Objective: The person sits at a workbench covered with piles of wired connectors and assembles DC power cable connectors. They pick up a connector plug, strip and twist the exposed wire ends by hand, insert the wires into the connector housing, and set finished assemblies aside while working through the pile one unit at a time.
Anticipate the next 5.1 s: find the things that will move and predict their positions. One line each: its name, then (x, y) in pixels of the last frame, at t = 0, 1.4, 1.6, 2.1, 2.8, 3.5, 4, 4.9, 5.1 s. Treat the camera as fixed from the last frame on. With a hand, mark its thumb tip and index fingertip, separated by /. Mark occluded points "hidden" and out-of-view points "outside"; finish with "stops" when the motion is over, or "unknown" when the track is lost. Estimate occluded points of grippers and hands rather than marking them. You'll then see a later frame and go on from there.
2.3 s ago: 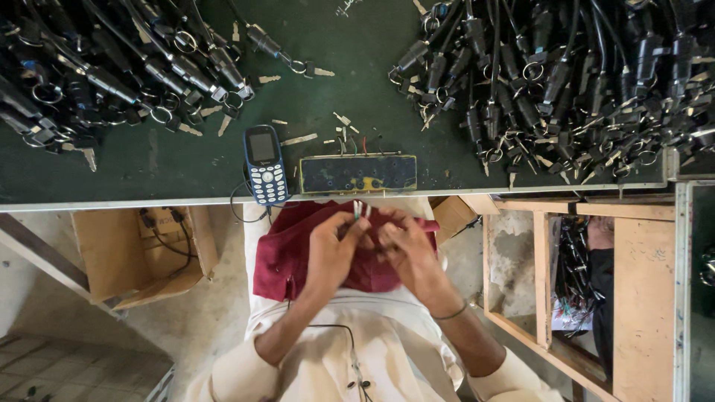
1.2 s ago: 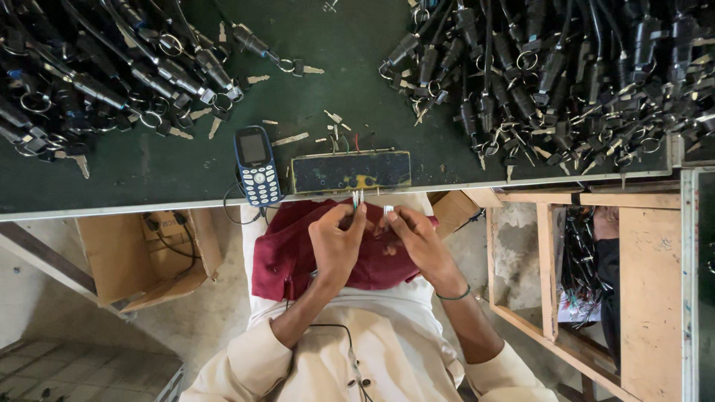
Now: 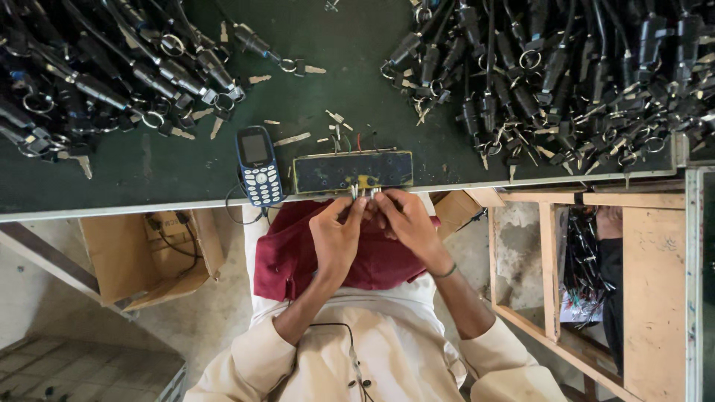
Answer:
black ignition switch with wired cable: (366, 218) (362, 224) (360, 226) (355, 235) (342, 245) (381, 245) (385, 240) (386, 219) (387, 231)
pair of keys on a ring: hidden hidden hidden hidden hidden (409, 259) (410, 243) (489, 195) (501, 170)
left hand: (360, 200)/(362, 204) (358, 203)/(354, 209) (355, 203)/(355, 203) (342, 207)/(339, 212) (344, 189)/(351, 198) (377, 259)/(392, 233) (387, 249)/(379, 239) (393, 232)/(393, 215) (394, 240)/(395, 219)
right hand: (377, 196)/(373, 212) (366, 198)/(364, 206) (363, 199)/(365, 209) (363, 200)/(363, 207) (333, 251)/(317, 237) (396, 254)/(390, 253) (406, 241)/(409, 242) (476, 203)/(478, 198) (489, 177)/(474, 172)

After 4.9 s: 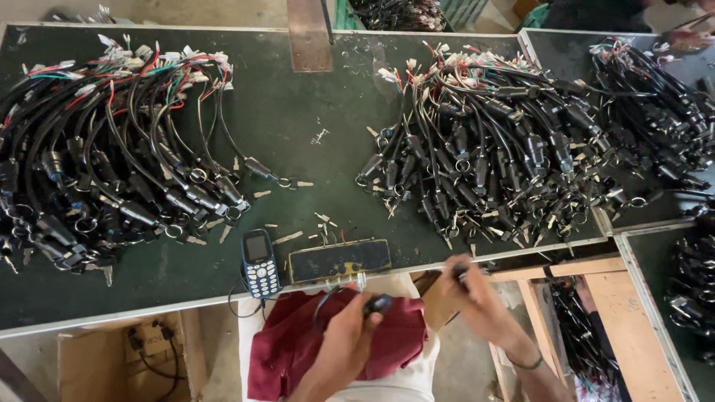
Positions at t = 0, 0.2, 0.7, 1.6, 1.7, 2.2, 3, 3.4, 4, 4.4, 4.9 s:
black ignition switch with wired cable: (373, 305) (375, 316) (373, 313) (368, 317) (367, 312) (372, 311) (366, 316) (369, 320) (363, 320) (363, 329) (363, 334)
pair of keys on a ring: (459, 275) (462, 252) (394, 282) (396, 285) (394, 283) (402, 300) (394, 308) (390, 312) (490, 284) (408, 308) (405, 313)
left hand: (380, 317)/(379, 301) (382, 324)/(381, 304) (376, 325)/(374, 304) (372, 328)/(368, 304) (373, 326)/(370, 299) (372, 326)/(371, 296) (369, 333)/(368, 306) (376, 332)/(372, 319) (364, 331)/(366, 307) (368, 343)/(368, 315) (367, 349)/(369, 323)
right hand: (450, 283)/(450, 279) (454, 259)/(441, 256) (391, 286)/(385, 288) (393, 289)/(386, 290) (392, 292)/(384, 292) (411, 305)/(396, 260) (375, 308)/(363, 286) (389, 318)/(368, 282) (482, 286)/(475, 246) (406, 320)/(398, 272) (413, 306)/(385, 277)

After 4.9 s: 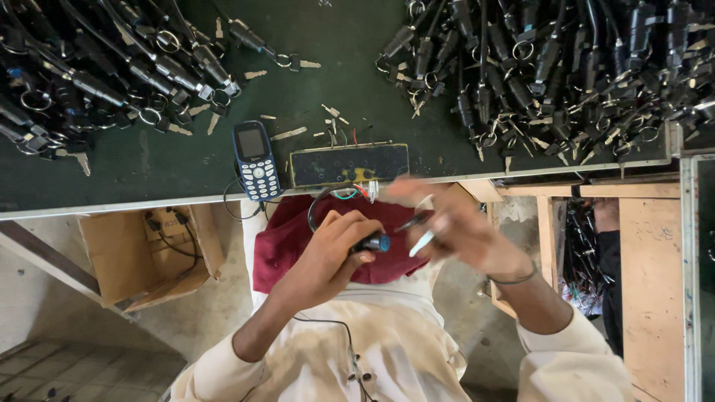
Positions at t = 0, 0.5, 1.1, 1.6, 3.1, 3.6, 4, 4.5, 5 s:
black ignition switch with wired cable: (372, 242) (366, 244) (372, 240) (371, 247) (384, 240) (406, 269) (407, 132) (173, 27) (173, 27)
pair of keys on a ring: (421, 226) (410, 240) (428, 232) (411, 226) (422, 234) (438, 264) (356, 182) (219, 45) (219, 45)
left hand: (375, 257)/(379, 232) (371, 257)/(374, 229) (375, 254)/(380, 228) (379, 260)/(382, 234) (389, 254)/(390, 236) (417, 292)/(422, 275) (385, 201)/(403, 182) (230, 157)/(210, 110) (327, 223)/(336, 204)
right hand: (433, 219)/(402, 184) (407, 246)/(399, 203) (424, 237)/(422, 188) (419, 235)/(402, 194) (413, 251)/(393, 210) (454, 229)/(436, 207) (588, 169)/(591, 133) (492, 6)/(498, 2) outside

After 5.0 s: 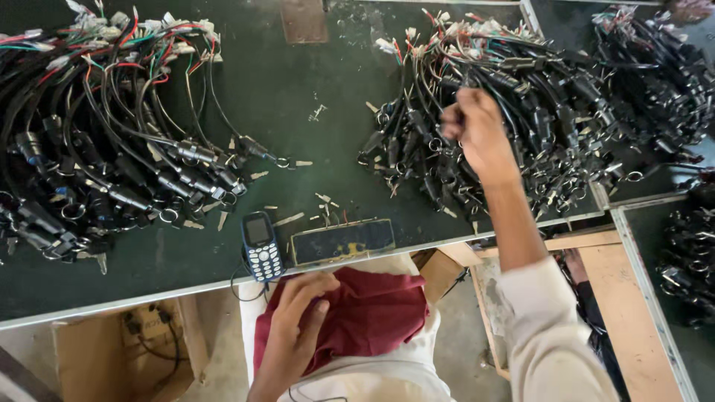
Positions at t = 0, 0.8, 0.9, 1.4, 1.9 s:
black ignition switch with wired cable: (460, 112) (352, 299) (347, 305) (363, 294) (354, 307)
left hand: (326, 301)/(333, 282) (366, 293)/(373, 303) (357, 293)/(369, 303) (362, 299)/(362, 295) (370, 312)/(369, 302)
right hand: (454, 81)/(447, 88) (382, 275)/(374, 271) (378, 276)/(369, 275) (376, 289)/(370, 270) (382, 263)/(364, 261)

